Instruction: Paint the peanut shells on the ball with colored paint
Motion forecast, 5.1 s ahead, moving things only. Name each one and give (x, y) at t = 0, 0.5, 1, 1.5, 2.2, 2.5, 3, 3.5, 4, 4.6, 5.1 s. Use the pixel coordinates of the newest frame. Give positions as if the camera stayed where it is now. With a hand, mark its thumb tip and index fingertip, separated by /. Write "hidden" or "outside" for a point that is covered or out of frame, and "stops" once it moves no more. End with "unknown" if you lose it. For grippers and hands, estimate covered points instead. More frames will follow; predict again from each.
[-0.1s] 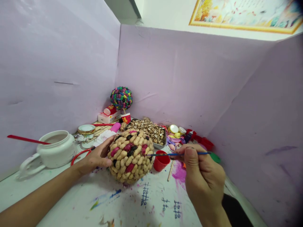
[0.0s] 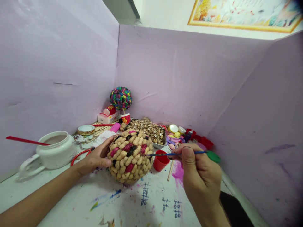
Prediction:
thin blue paintbrush: (176, 154) (178, 152) (187, 147) (174, 148) (178, 149) (176, 151) (177, 151) (176, 156) (180, 156) (187, 146) (173, 148)
left hand: (111, 163)/(122, 136) (112, 162)/(122, 136) (112, 161)/(121, 136) (112, 161)/(121, 135) (112, 161)/(121, 136) (112, 161)/(121, 136) (112, 161)/(121, 136) (112, 161)/(121, 136) (112, 162)/(122, 136) (114, 160)/(115, 133) (115, 161)/(113, 132)
right hand: (185, 148)/(175, 156) (184, 149)/(175, 154) (191, 139)/(185, 147) (172, 141)/(174, 154) (186, 144)/(177, 149) (184, 145)/(175, 151) (183, 147)/(174, 152) (181, 152)/(172, 156) (185, 151)/(176, 155) (189, 139)/(187, 146) (171, 142)/(173, 155)

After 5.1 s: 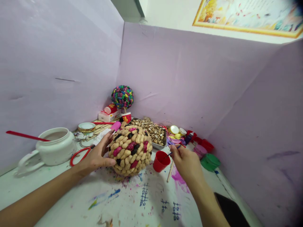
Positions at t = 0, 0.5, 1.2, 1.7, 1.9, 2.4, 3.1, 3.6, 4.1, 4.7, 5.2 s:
thin blue paintbrush: (174, 149) (182, 158) (177, 158) (177, 158) (176, 158) (176, 160) (173, 162) (173, 163) (175, 159) (175, 157) (182, 152)
right hand: (172, 143)/(174, 156) (187, 157)/(178, 160) (178, 154)/(171, 157) (177, 155)/(171, 157) (178, 154)/(170, 155) (176, 156)/(170, 159) (173, 158)/(166, 162) (173, 159)/(165, 162) (177, 156)/(168, 158) (180, 153)/(171, 158) (185, 149)/(176, 153)

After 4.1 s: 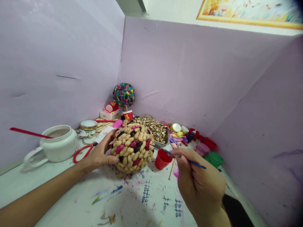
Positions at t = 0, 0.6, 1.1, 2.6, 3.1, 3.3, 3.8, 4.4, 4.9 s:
thin blue paintbrush: (178, 156) (178, 155) (185, 150) (174, 148) (179, 147) (176, 147) (179, 148) (174, 150) (171, 152)
left hand: (117, 158)/(118, 130) (117, 157)/(119, 130) (115, 155)/(120, 129) (109, 150)/(115, 128) (112, 152)/(118, 127) stops
right hand: (180, 153)/(171, 156) (183, 151)/(173, 155) (188, 146)/(179, 150) (177, 147)/(169, 147) (182, 145)/(174, 147) (180, 146)/(172, 147) (181, 145)/(173, 148) (178, 148)/(170, 150) (174, 150)/(166, 153)

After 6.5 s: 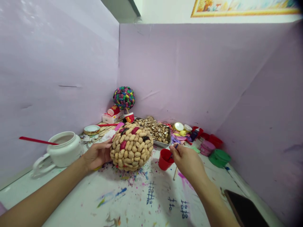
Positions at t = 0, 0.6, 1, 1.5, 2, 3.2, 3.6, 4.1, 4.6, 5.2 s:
thin blue paintbrush: (174, 151) (173, 151) (179, 149) (185, 149) (177, 148) (168, 150) (171, 151) (170, 150) (172, 151) (174, 151)
right hand: (172, 146)/(175, 157) (170, 147)/(173, 157) (178, 141)/(180, 153) (190, 144)/(183, 148) (183, 147)/(174, 147) (173, 149)/(165, 150) (175, 148)/(168, 152) (174, 148)/(167, 151) (176, 148)/(169, 152) (178, 149)/(169, 152)

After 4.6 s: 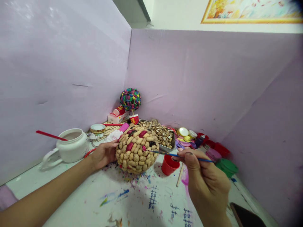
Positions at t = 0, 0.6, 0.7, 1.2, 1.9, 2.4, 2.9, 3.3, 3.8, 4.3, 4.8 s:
thin blue paintbrush: (181, 156) (183, 157) (180, 158) (179, 157) (182, 158) (193, 149) (185, 153) (187, 157) (181, 158) stops
right hand: (185, 154)/(177, 157) (187, 155)/(178, 157) (184, 156)/(175, 158) (185, 155)/(177, 159) (186, 155)/(178, 158) (195, 144)/(191, 150) (185, 145)/(185, 156) (191, 156)/(181, 158) (184, 157)/(176, 157) (183, 157)/(176, 158) (182, 155)/(174, 156)

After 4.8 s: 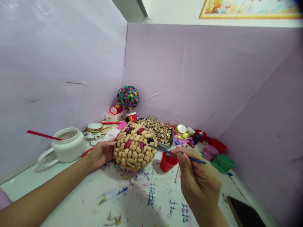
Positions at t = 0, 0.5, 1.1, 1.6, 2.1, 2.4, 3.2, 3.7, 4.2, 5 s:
peanut-shell ball with pink and black patches: (135, 147) (135, 146) (135, 146) (135, 146) (135, 147) (134, 146) (129, 141) (132, 144) (135, 150) (131, 146)
thin blue paintbrush: (176, 154) (176, 156) (176, 157) (179, 157) (176, 156) (194, 152) (175, 147) (163, 151) (164, 151) (157, 146)
left hand: (117, 144)/(125, 136) (118, 143)/(125, 135) (117, 144)/(125, 136) (117, 143)/(125, 137) (117, 143)/(125, 136) (115, 143)/(124, 136) (109, 142)/(120, 130) (111, 146)/(122, 130) (113, 149)/(120, 135) (113, 143)/(118, 128)
right hand: (179, 152)/(171, 153) (178, 155)/(170, 155) (178, 157)/(170, 157) (179, 157)/(173, 157) (181, 157)/(172, 157) (196, 152)/(187, 148) (166, 146)/(167, 138) (152, 157)/(156, 142) (156, 153)/(159, 144) (150, 160)/(151, 150)

